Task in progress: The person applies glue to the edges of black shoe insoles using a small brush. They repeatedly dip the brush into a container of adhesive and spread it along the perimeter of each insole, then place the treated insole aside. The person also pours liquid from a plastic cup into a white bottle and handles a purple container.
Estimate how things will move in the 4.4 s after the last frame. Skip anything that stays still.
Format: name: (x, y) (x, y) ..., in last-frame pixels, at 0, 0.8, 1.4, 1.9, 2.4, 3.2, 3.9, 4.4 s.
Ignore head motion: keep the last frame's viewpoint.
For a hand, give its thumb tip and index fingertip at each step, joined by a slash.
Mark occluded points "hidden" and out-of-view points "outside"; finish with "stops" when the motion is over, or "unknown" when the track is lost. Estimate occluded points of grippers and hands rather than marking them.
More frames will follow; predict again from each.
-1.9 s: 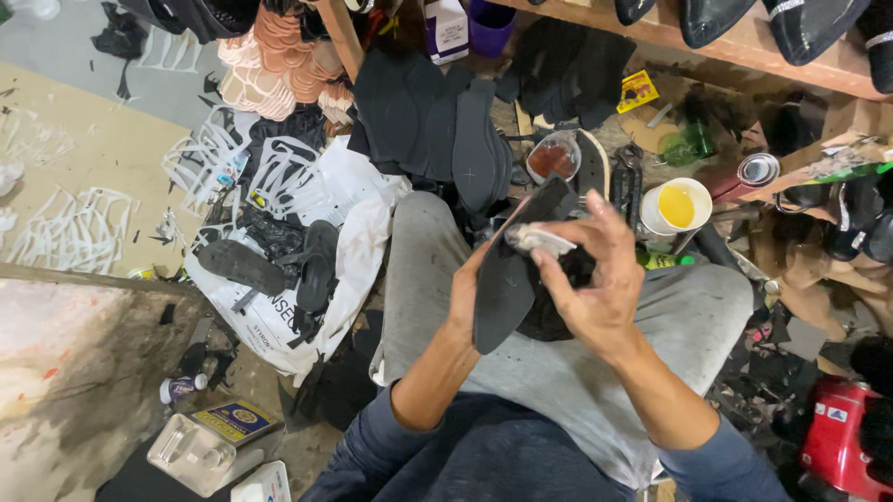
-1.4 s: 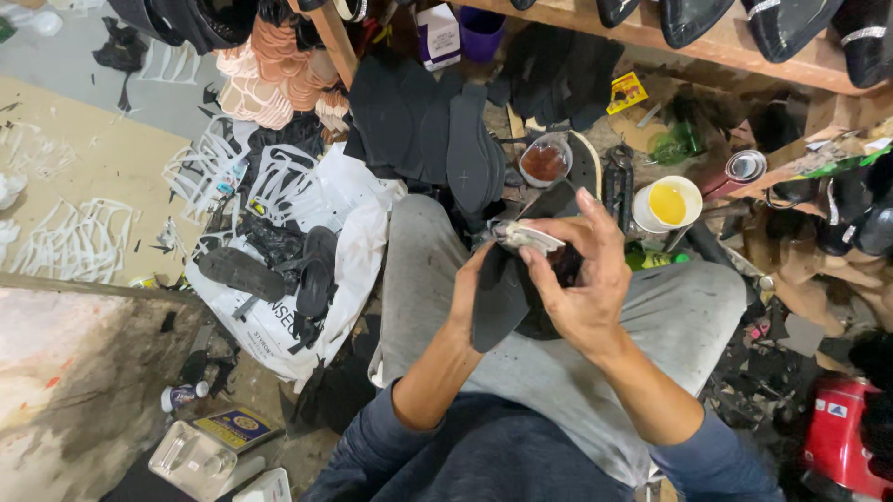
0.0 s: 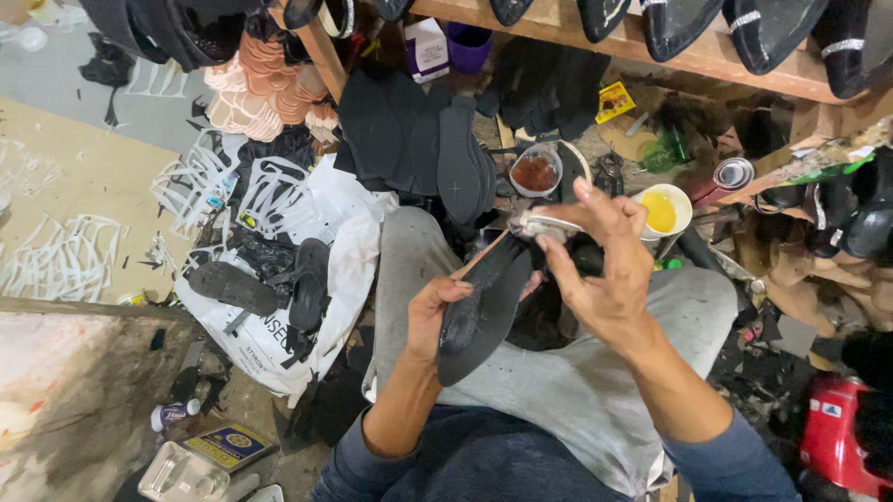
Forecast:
small white glue brush: (546, 224) (547, 234) (562, 162) (537, 157) (502, 240) (519, 268) (491, 309) (497, 281)
black shoe insole: (484, 307) (483, 287) (445, 265) (442, 268) (494, 254) (485, 234) (483, 236) (496, 252)
left hand: (460, 288)/(520, 237) (441, 270)/(496, 221) (411, 245)/(449, 207) (419, 248)/(443, 220) (471, 215)/(503, 188) (449, 220)/(477, 178) (446, 223)/(479, 177) (464, 243)/(501, 200)
right hand: (550, 233)/(587, 181) (549, 248)/(594, 208) (556, 175)/(604, 114) (542, 166)/(554, 110) (503, 264)/(545, 191) (523, 279)/(565, 225) (496, 311)/(533, 258) (503, 295)/(531, 238)

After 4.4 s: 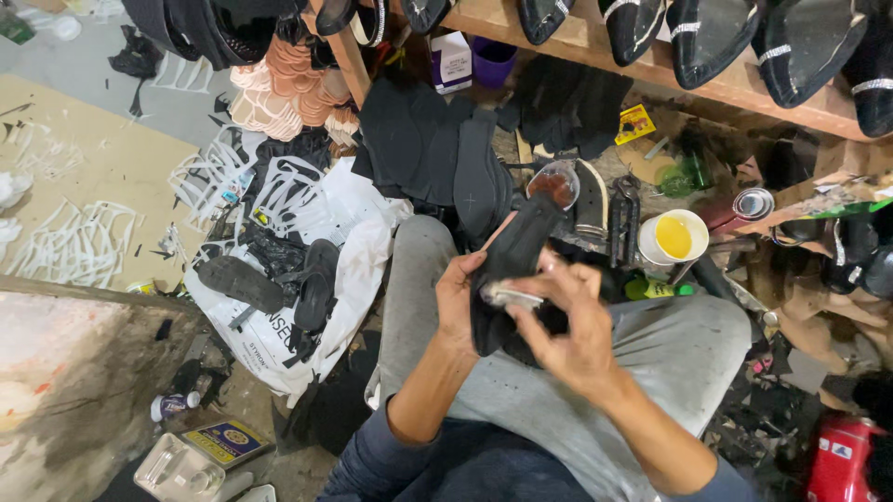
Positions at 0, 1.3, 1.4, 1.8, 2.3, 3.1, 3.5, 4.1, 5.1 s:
small white glue brush: (511, 296) (625, 233) (634, 228) (629, 239) (605, 237) (581, 183) (560, 185) (593, 224) (562, 263)
black shoe insole: (509, 268) (547, 173) (556, 120) hidden hidden hidden hidden hidden hidden
black shoe insole: (476, 174) (476, 174) (476, 174) (476, 174) (480, 172) (459, 325) (454, 322) (537, 286) (539, 282)
left hand: (480, 256)/(518, 217) (513, 155)/(540, 149) (524, 95)/(539, 95) (504, 202)/(497, 175) (505, 195)/(463, 165) (440, 287)/(470, 270) (430, 292)/(460, 268) (532, 249)/(554, 218) (536, 244)/(565, 230)
right hand: (514, 309)/(547, 257) (617, 242)/(667, 210) (625, 238)/(673, 207) (624, 248)/(666, 214) (599, 247)/(640, 214) (581, 192)/(617, 144) (564, 197)/(577, 144) (584, 238)/(659, 187) (562, 277)/(626, 224)

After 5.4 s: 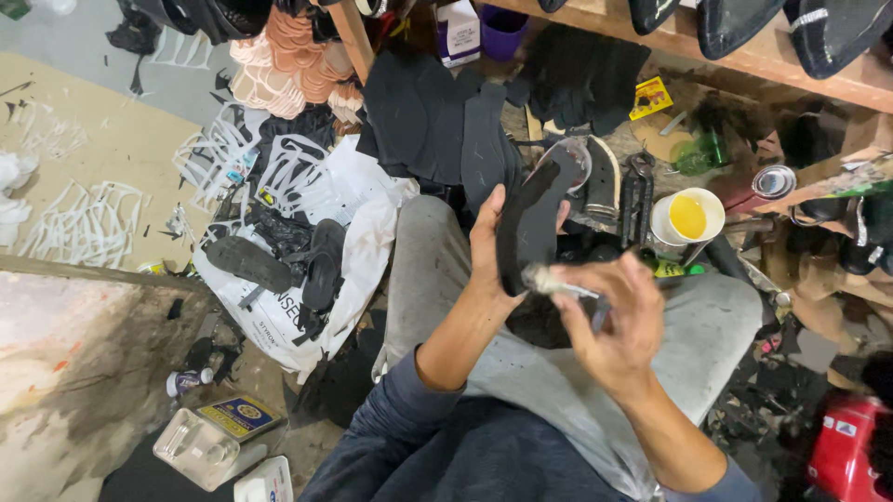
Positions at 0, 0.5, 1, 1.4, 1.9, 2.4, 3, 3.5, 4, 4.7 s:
small white glue brush: (558, 284) (556, 283) (569, 251) (629, 211) (656, 200) (624, 183) (629, 195) (572, 224) (574, 220) (630, 252)
black shoe insole: (529, 223) (531, 224) (530, 255) (522, 268) (518, 272) (526, 286) (529, 276) (529, 266) (521, 292) (649, 156)
left hand: (499, 192)/(543, 185) (503, 203)/(543, 171) (498, 238)/(548, 191) (486, 264)/(541, 207) (478, 265)/(545, 207) (488, 288)/(556, 232) (496, 276)/(554, 214) (504, 250)/(548, 194) (513, 277)/(550, 229) (620, 136)/(643, 104)
right hand: (550, 293)/(626, 249) (556, 291)/(619, 246) (571, 257)/(627, 210) (623, 214)/(719, 165) (631, 215)/(733, 178) (613, 198)/(698, 136) (621, 210)/(702, 169) (568, 239)/(630, 186) (589, 223)/(659, 167) (626, 261)/(678, 221)

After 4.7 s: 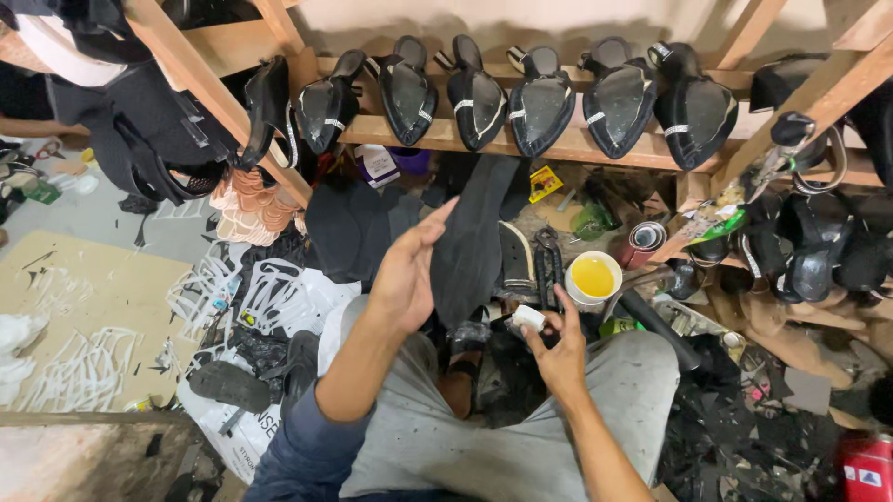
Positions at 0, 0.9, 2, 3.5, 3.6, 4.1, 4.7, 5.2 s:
small white glue brush: (526, 319) (548, 292) (580, 297) (533, 271) (513, 253) (471, 237) (448, 271) (417, 321)
black shoe insole: (472, 240) (258, 433) (369, 365) hidden hidden hidden hidden hidden
black shoe insole: (390, 252) (390, 252) (390, 252) (399, 240) (394, 264) (362, 379) (404, 332) (395, 348)
left hand: (435, 230)/(461, 202) (235, 454)/(235, 428) (352, 355)/(354, 344) (398, 240)/(383, 223) (383, 267)/(386, 245) (345, 358)/(377, 329) (387, 326)/(424, 266) (377, 353)/(415, 287)
right hand: (525, 328)/(558, 284) (546, 300)/(571, 287) (573, 314)/(613, 289) (527, 282)/(561, 245) (511, 263)/(539, 223) (479, 245)/(472, 196) (448, 291)/(487, 232) (436, 323)/(452, 267)

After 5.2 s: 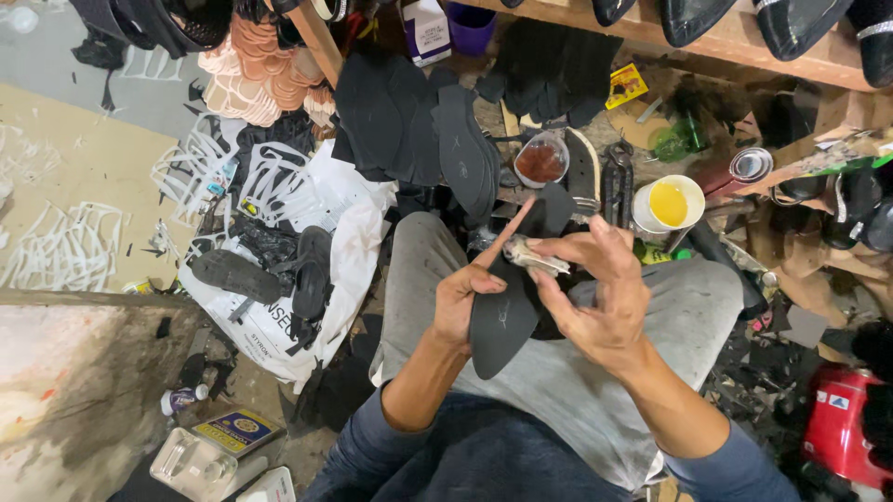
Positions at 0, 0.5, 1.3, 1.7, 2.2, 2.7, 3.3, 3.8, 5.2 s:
small white glue brush: (534, 257) (611, 188) (563, 248) (533, 296) (484, 338) (551, 149) (500, 220) (491, 271) (507, 320)
black shoe insole: (512, 286) (502, 291) (502, 282) (487, 256) (469, 225) (459, 263) (479, 253) (498, 246) (494, 265)
left hand: (483, 287)/(536, 217) (468, 290)/(529, 218) (472, 279)/(521, 214) (453, 249)/(503, 184) (438, 212)/(463, 162) (434, 248)/(457, 218) (455, 230)/(477, 197) (475, 231)/(503, 201) (462, 258)/(505, 220)
right hand: (542, 258)/(610, 203) (588, 210)/(675, 154) (561, 255)/(623, 215) (534, 299)/(586, 260) (492, 337)/(538, 310) (555, 160)/(582, 99) (506, 235)/(553, 161) (498, 277)/(538, 212) (512, 320)/(554, 269)

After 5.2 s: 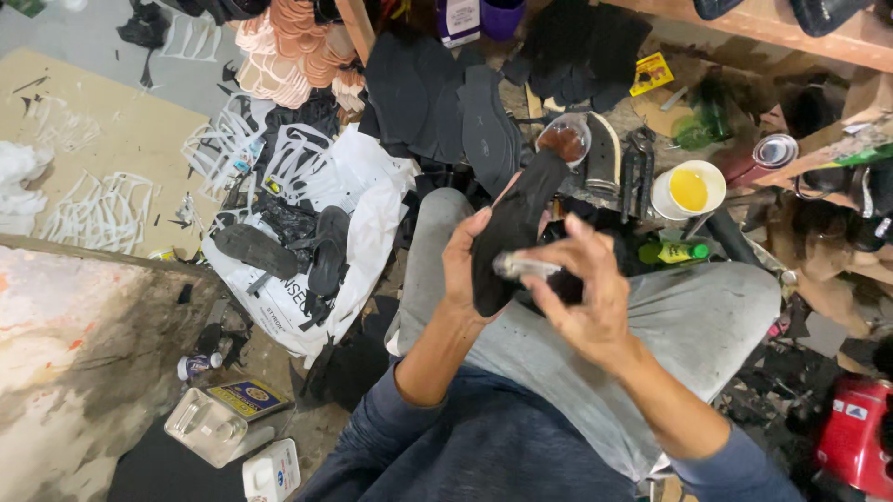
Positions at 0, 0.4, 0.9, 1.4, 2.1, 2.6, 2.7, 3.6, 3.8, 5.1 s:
small white glue brush: (525, 266) (509, 272) (439, 299) (616, 222) (580, 228) (587, 269) (592, 268) (558, 131) (553, 136) (593, 142)
black shoe insole: (512, 230) (493, 255) (413, 218) (404, 231) (397, 207) stops
black shoe insole: (487, 128) (487, 128) (487, 128) (487, 128) (487, 128) (487, 133) (489, 130) (431, 286) (413, 273) (489, 260)
left hand: (483, 212)/(527, 179) (467, 248)/(506, 202) (377, 219)/(403, 185) (384, 222)/(394, 210) (425, 177)/(418, 151) (501, 148)/(463, 99) (499, 147)/(460, 96) (404, 257)/(428, 236) (389, 243)/(417, 219) (452, 256)/(521, 182)
right hand: (529, 272)/(574, 211) (515, 276)/(542, 223) (446, 311)/(474, 237) (600, 240)/(668, 198) (569, 240)/(623, 196) (575, 281)/(631, 244) (580, 281)/(634, 246) (560, 142)/(574, 85) (558, 145)/(564, 90) (574, 165)/(666, 95)

